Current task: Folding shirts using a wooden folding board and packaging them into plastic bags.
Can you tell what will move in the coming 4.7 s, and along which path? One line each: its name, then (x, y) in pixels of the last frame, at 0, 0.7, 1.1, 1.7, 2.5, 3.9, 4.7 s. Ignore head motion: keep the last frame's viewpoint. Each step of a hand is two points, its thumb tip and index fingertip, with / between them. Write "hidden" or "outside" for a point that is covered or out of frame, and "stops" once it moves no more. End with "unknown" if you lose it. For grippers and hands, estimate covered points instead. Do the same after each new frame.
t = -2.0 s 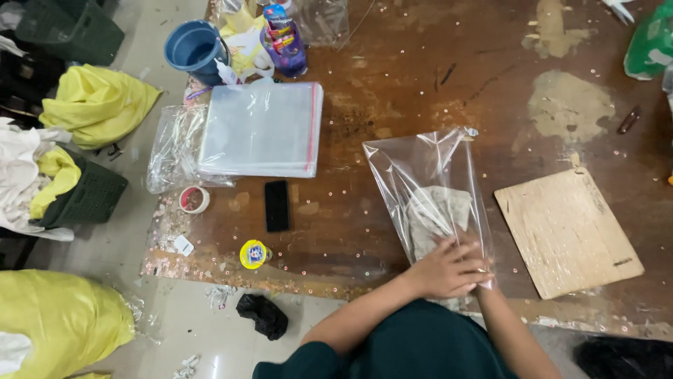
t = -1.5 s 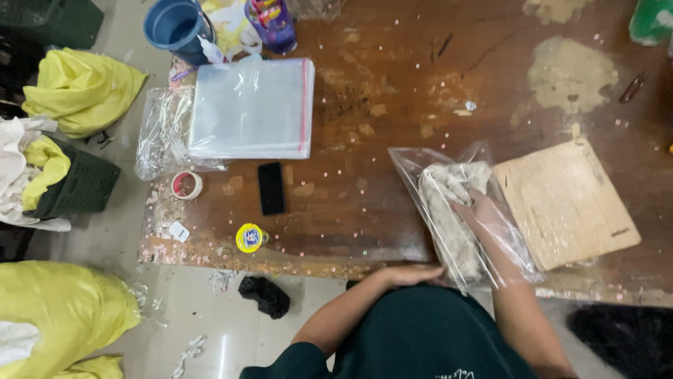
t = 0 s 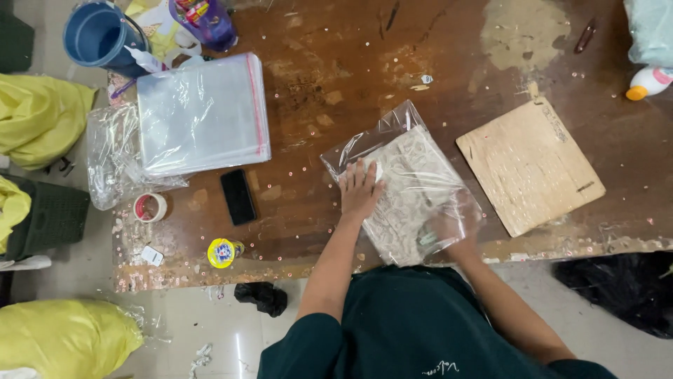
clear plastic bag: (402, 181) (398, 154) (406, 155) (402, 171) (393, 166) stops
folded beige lace shirt: (410, 195) (406, 165) (414, 164) (403, 181) (391, 155) (387, 157) (387, 163)
left hand: (385, 181)/(375, 163) (426, 193)/(415, 177) (402, 229)/(375, 204) (359, 234)/(357, 201) (358, 231)/(358, 228) (326, 223)/(329, 206) (341, 212)/(337, 216)
right hand: (421, 223)/(435, 194) (421, 218)/(432, 199) (448, 223)/(441, 227) (455, 229)/(458, 233) (421, 228)/(421, 218) (521, 226)/(533, 211) (450, 203)/(450, 209)

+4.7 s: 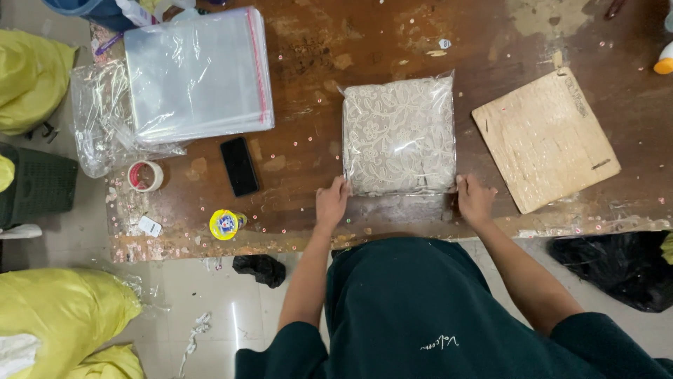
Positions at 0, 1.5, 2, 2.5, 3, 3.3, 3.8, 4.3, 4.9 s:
clear plastic bag: (400, 142) (394, 118) hidden hidden hidden hidden hidden hidden hidden
folded beige lace shirt: (400, 137) (392, 108) hidden hidden hidden hidden hidden hidden hidden
left hand: (349, 187)/(344, 192) (404, 158)/(406, 156) (380, 144)/(382, 145) (400, 201)/(395, 181) (409, 218)/(402, 185) (411, 223)/(403, 189) outside outside/(362, 374) outside/(374, 363)
right hand: (461, 181)/(460, 187) (390, 186)/(392, 182) outside (404, 213)/(399, 193) (424, 235)/(428, 215) (397, 273)/(414, 258) outside outside outside

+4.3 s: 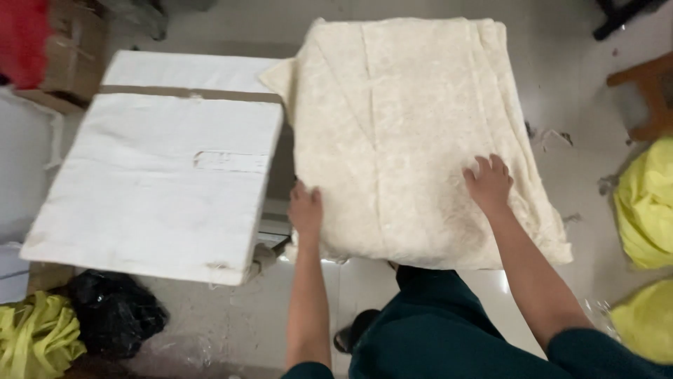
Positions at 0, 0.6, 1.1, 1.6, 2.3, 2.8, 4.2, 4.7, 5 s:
cream lace button shirt: (394, 142) (391, 150) (389, 152) (389, 154) (392, 148) (373, 206) (198, 203) (70, 331) outside
left hand: (315, 189)/(300, 183) (292, 173)/(291, 181) (288, 173)/(279, 180) (288, 175)/(285, 182) (292, 161)/(295, 168) (232, 269)/(241, 272) (223, 378)/outside unknown
right hand: (464, 172)/(477, 160) (467, 143)/(480, 136) (469, 146)/(474, 145) (468, 147)/(479, 140) (474, 114)/(480, 121) (442, 117)/(471, 136) (141, 52)/(159, 55) unknown

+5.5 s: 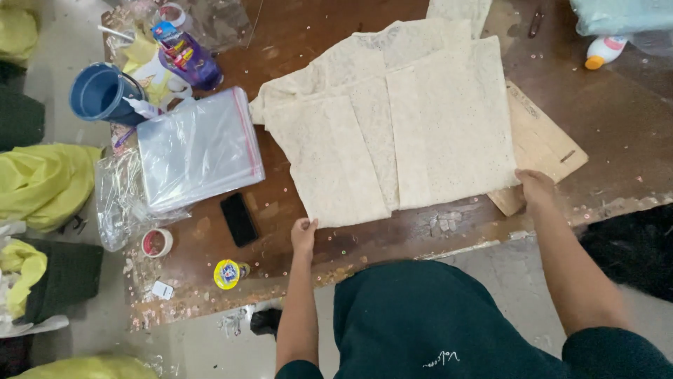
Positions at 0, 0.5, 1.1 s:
cream lace button shirt: (384, 132) (391, 137) (392, 162)
left hand: (313, 219)/(309, 220) (305, 217)/(308, 223) (307, 245)/(310, 257)
right hand: (519, 170)/(523, 170) (532, 177)/(533, 181) (523, 206)/(524, 207)

